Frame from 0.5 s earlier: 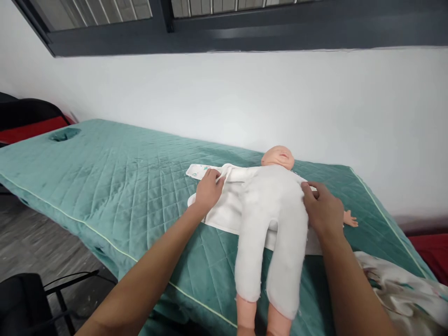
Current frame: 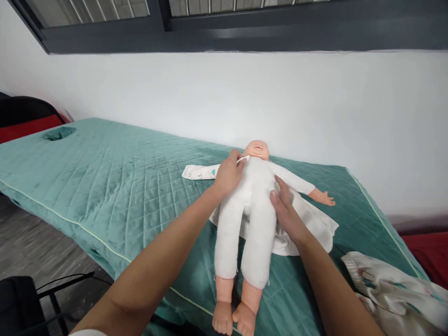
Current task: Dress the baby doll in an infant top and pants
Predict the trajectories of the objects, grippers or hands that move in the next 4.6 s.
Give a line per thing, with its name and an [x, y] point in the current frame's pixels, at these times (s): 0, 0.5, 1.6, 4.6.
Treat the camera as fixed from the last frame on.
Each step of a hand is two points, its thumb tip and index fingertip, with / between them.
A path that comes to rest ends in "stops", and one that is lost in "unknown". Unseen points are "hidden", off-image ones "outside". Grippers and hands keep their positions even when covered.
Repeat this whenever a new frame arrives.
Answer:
baby doll with white cloth body: [253, 191] [247, 192] [243, 188] [241, 202]
white printed infant top: [242, 182] [238, 178] [231, 178] [252, 188]
left hand: [244, 159]/[242, 162] [274, 188]/[272, 194] [303, 189]/[318, 184] [270, 164]/[268, 168]
right hand: [271, 189]/[274, 176] [264, 195]/[272, 176] [263, 199]/[264, 181] [268, 210]/[271, 180]

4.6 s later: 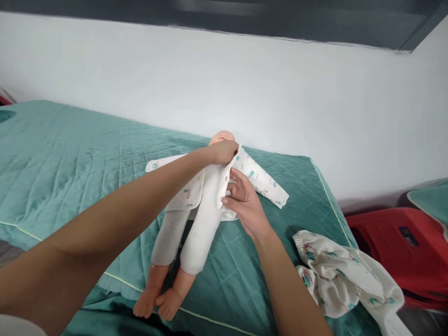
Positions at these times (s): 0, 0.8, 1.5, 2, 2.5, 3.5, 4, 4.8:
white printed infant top: [221, 177] [215, 173] [217, 175] [217, 175] [217, 175] [205, 179] [199, 180] [200, 179]
left hand: [236, 153]/[236, 157] [205, 150]/[216, 145] [168, 218]/[173, 206] [176, 209]/[181, 207] [169, 209]/[174, 209] [167, 211]/[168, 209] [159, 212]/[163, 203] [161, 207]/[166, 202]
right hand: [223, 197]/[229, 168] [212, 199]/[213, 178] [224, 211]/[234, 184] [237, 207]/[245, 200] [232, 214]/[234, 196] [223, 206]/[212, 195] [220, 231]/[201, 220] [215, 208]/[217, 196]

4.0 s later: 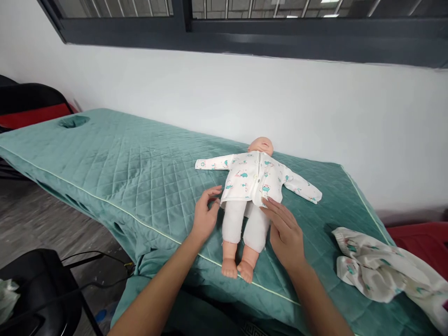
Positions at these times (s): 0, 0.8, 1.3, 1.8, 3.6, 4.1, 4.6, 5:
baby doll with white cloth body: [252, 189] [252, 189] [252, 189] [252, 189] [259, 180] [258, 167] stops
white printed infant top: [254, 176] [255, 176] [254, 177] [253, 177] [262, 171] [266, 166] stops
left hand: [218, 200]/[220, 194] [220, 197]/[222, 193] [219, 196]/[222, 195] [220, 199]/[224, 199] [248, 159]/[257, 162] [249, 152]/[256, 154] [218, 145]/[220, 146] [212, 148]/[214, 147]
right hand: [273, 219]/[258, 208] [266, 200]/[267, 191] [266, 211]/[258, 203] [262, 156]/[264, 159] unknown

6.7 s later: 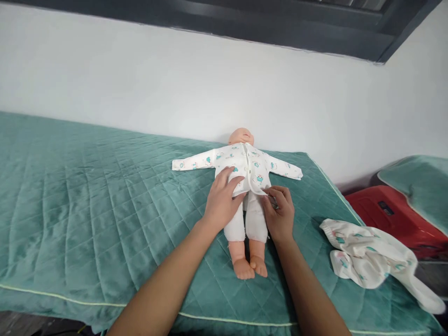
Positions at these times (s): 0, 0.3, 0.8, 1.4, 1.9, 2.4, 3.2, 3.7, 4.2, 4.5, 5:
white printed infant pants: [371, 256] [371, 256] [371, 256] [396, 276] hidden hidden [205, 331] outside [211, 319] [234, 320] [264, 308]
left hand: [241, 191]/[244, 180] [215, 175]/[214, 180] [192, 205]/[187, 205] [202, 249]/[200, 242] unknown
right hand: [264, 193]/[263, 192] [282, 187]/[280, 197] [313, 226]/[315, 220] [365, 258]/[360, 253] unknown

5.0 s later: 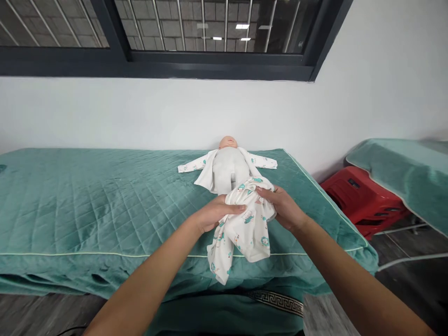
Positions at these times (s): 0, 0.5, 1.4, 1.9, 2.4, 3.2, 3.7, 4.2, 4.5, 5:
white printed infant pants: [242, 227] [235, 238] [238, 233] [235, 212] [234, 201] [227, 196] [227, 197] [227, 196] [225, 198] [229, 193]
left hand: [247, 208]/[249, 204] [244, 212]/[242, 215] [252, 212]/[259, 206] [246, 185]/[245, 185] [238, 175]/[237, 174] [222, 175]/[225, 177] [226, 183]/[229, 180] [223, 179]/[223, 177] [218, 171]/[216, 177] [229, 184]/[230, 181]
right hand: [254, 189]/[251, 191] [245, 217]/[242, 215] [255, 211]/[254, 205] [251, 195]/[251, 191] [249, 181]/[248, 178] [224, 179]/[229, 181] [232, 175]/[238, 175] [231, 179]/[235, 177] [228, 192]/[222, 186] [229, 171]/[225, 171]

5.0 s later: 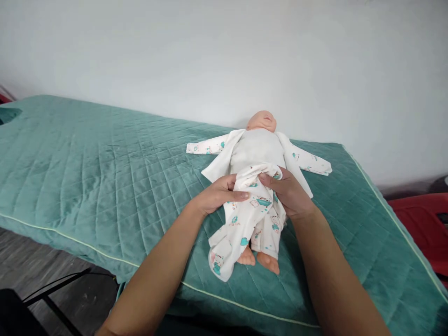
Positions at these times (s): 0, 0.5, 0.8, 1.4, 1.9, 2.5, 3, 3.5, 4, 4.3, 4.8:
white printed infant pants: [250, 210] [249, 209] [252, 212] [248, 212] [251, 217] [265, 250] [258, 255] [257, 251] [251, 241] [247, 234] [244, 214]
left hand: [253, 197]/[256, 188] [248, 182]/[251, 178] [253, 201]/[252, 193] [244, 180]/[250, 179] [249, 194]/[250, 191] [252, 248]/[257, 236] [242, 271]/[241, 262] [234, 254]/[233, 257] [225, 214]/[221, 219] [224, 199]/[220, 203] [226, 179]/[230, 177]
right hand: [258, 174]/[251, 170] [251, 189]/[246, 182] [253, 181]/[249, 177] [243, 204]/[238, 194] [245, 200]/[240, 192] [252, 216]/[250, 213] [256, 227]/[252, 222] [249, 226]/[256, 221] [253, 233]/[244, 218] [252, 223]/[242, 214] [247, 201]/[244, 195]

